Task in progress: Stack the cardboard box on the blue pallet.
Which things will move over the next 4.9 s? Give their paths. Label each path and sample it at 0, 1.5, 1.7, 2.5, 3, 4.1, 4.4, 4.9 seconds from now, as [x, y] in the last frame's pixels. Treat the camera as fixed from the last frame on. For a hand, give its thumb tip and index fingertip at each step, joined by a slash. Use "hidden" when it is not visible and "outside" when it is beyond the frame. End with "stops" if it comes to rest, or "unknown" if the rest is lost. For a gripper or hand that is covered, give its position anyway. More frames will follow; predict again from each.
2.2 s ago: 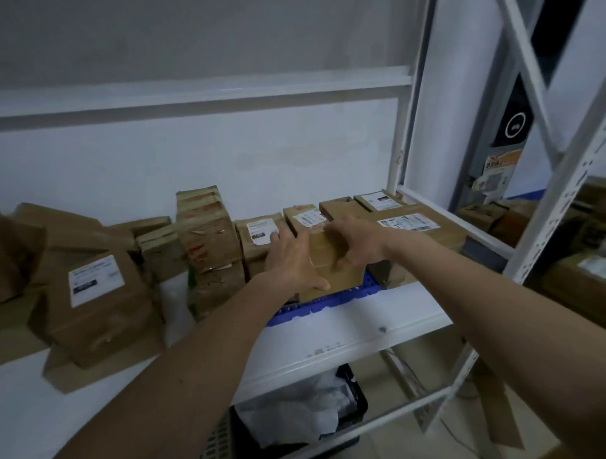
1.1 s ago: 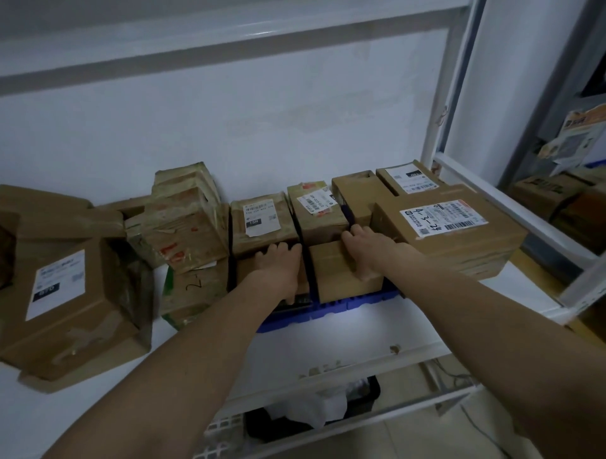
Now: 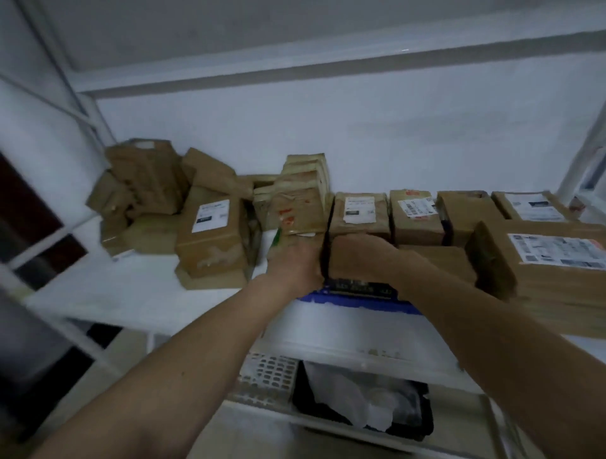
cardboard box with printed Chinese characters and drawing: [147, 177] [147, 177] [150, 176] [156, 179] [115, 177] [200, 225] [339, 257] [475, 220]
left hand: [323, 271]/[317, 262] [83, 255]/[85, 240] [98, 235]/[98, 227] [106, 163]/[116, 155] [10, 141]/[57, 161] [129, 203]/[146, 184] [290, 229]/[308, 207] [454, 220]/[451, 237]
right hand: [331, 264]/[332, 260] [103, 232]/[107, 201] [114, 207]/[131, 189] [147, 145]/[151, 156] [85, 173]/[98, 158] [182, 221]/[220, 214] [367, 255]/[390, 241] [522, 228]/outside

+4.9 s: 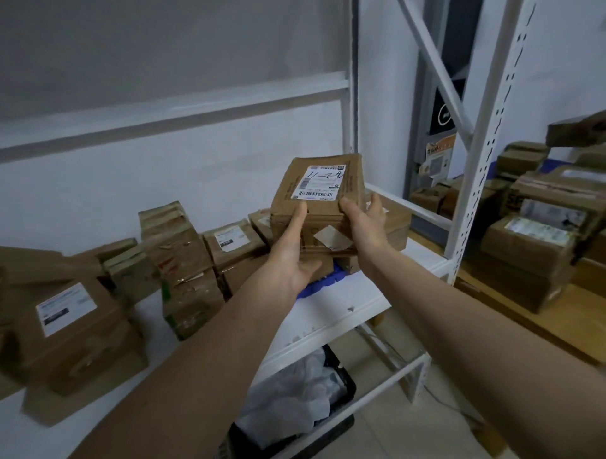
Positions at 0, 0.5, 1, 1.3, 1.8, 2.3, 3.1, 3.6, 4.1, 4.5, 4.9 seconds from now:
cardboard box with printed Chinese characters and drawing: [320, 203] [308, 159] [317, 153] [327, 167] [331, 175] [333, 174] [326, 176] stops
cardboard box with white 070 label: [76, 329] [76, 329] [76, 329] [76, 329] [76, 329] [76, 329] [76, 329] [76, 329] [76, 329] [91, 320] [82, 321]
left hand: [312, 204]/[313, 218] [295, 162]/[299, 175] [291, 150]/[300, 160] [299, 160]/[310, 172] [302, 174]/[313, 184] [299, 172]/[282, 180] [182, 239]/[165, 236] [16, 405]/outside outside [46, 362]/[46, 338] [46, 372]/[57, 334]
right hand: [343, 197]/[374, 191] [318, 158]/[345, 158] [342, 140]/[344, 150] [350, 153]/[349, 165] [348, 162]/[349, 171] [336, 161]/[341, 152] [193, 234]/[184, 229] [53, 376]/[51, 359] outside [54, 304]/[79, 273] [50, 302]/[82, 279]

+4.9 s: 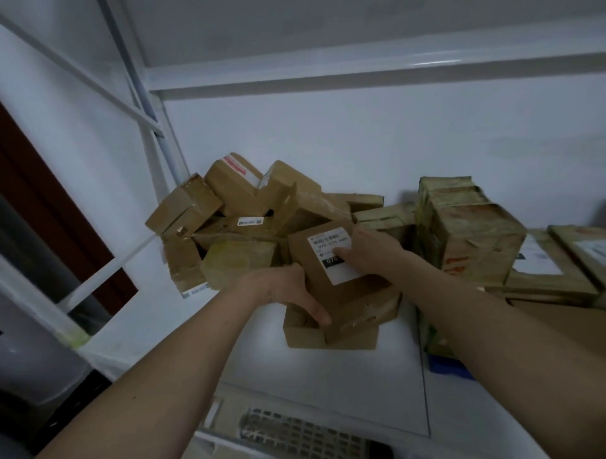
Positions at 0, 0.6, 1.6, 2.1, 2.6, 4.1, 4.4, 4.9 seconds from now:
cardboard box with white 070 label: [343, 274] [482, 411] outside outside [572, 236] [549, 231] stops
small cardboard box with black side: [600, 347] [600, 347] [600, 347] [600, 347] [600, 347] [600, 344] [578, 356] outside
left hand: [327, 325]/[328, 280] outside/[437, 407] outside outside outside/[536, 154] [468, 190]/[422, 207] [480, 213]/[427, 223] outside/[593, 142]
right hand: [333, 246]/[356, 233] [447, 337]/[445, 329] outside outside [596, 224]/[597, 201] outside/[596, 318] outside/[561, 305] outside

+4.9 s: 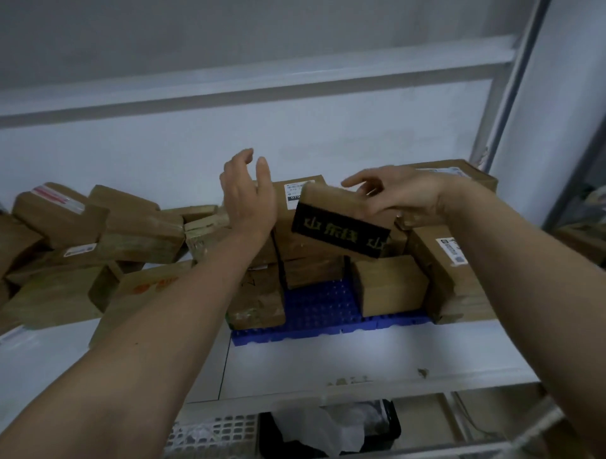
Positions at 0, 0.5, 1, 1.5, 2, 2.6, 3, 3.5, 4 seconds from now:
small cardboard box with black side: [345, 221] [376, 196] [359, 202] stops
long taped cardboard box with pale label: [140, 235] [140, 235] [140, 235] [140, 235] [140, 235] [136, 233] [146, 233] [133, 226] [98, 207]
left hand: [258, 160]/[250, 150] [325, 218]/[324, 197] [323, 216]/[327, 201] [252, 200]/[262, 183] [106, 263]/[115, 251] [105, 233]/[78, 241] [112, 213]/[106, 234] [80, 213]/[84, 222] outside/[18, 217]
right hand: [352, 216]/[342, 188] [369, 197]/[398, 182] [341, 200]/[369, 189] [293, 166]/[299, 156] [156, 230]/[157, 227] [128, 257]/[140, 235] [141, 247]/[150, 224] [136, 209]/[160, 212] [79, 163]/[83, 182]

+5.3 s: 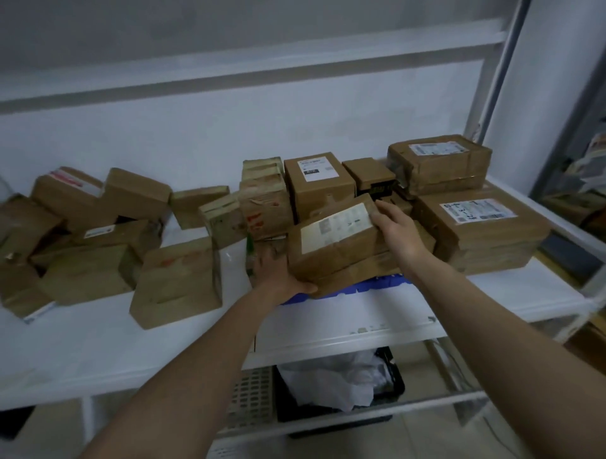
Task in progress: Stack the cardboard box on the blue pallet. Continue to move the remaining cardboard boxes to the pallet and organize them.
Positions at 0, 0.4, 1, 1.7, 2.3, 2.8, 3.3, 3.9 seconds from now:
small plain cardboard box: [423, 238] [423, 238] [423, 238] [400, 248] [399, 256] [398, 253] [400, 236] [355, 220]
long taped cardboard box with pale label: [343, 246] [338, 255] [336, 262] [338, 259] [337, 255] [337, 254] [338, 256] [342, 269]
left hand: [321, 289]/[287, 241] [313, 287]/[294, 248] [307, 282]/[255, 235] [341, 285]/[334, 238] [341, 266]/[338, 238] [354, 264]/[355, 231] [352, 267]/[355, 233] [349, 251]/[308, 215]
right hand: [373, 209]/[374, 198] [374, 227]/[373, 220] [375, 237]/[376, 224] [389, 252]/[386, 222] [401, 248]/[382, 220] [407, 254]/[384, 220] [411, 240]/[388, 205] [360, 224]/[340, 187]

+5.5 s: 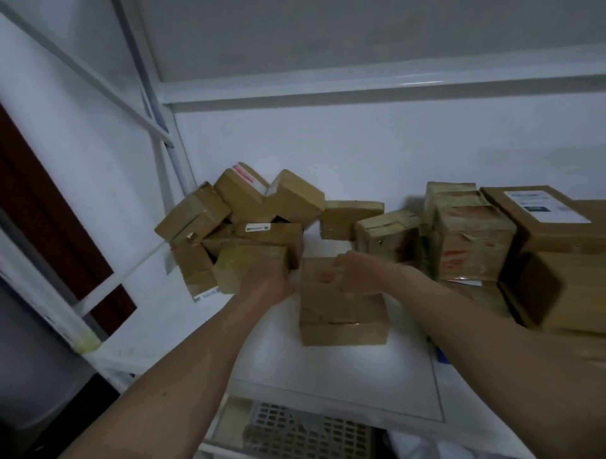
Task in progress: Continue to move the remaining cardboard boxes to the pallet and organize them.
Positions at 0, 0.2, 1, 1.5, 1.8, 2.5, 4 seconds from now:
small cardboard box with blue handwriting on label: [296, 198] [296, 198] [296, 195] [300, 193] [306, 186] outside outside

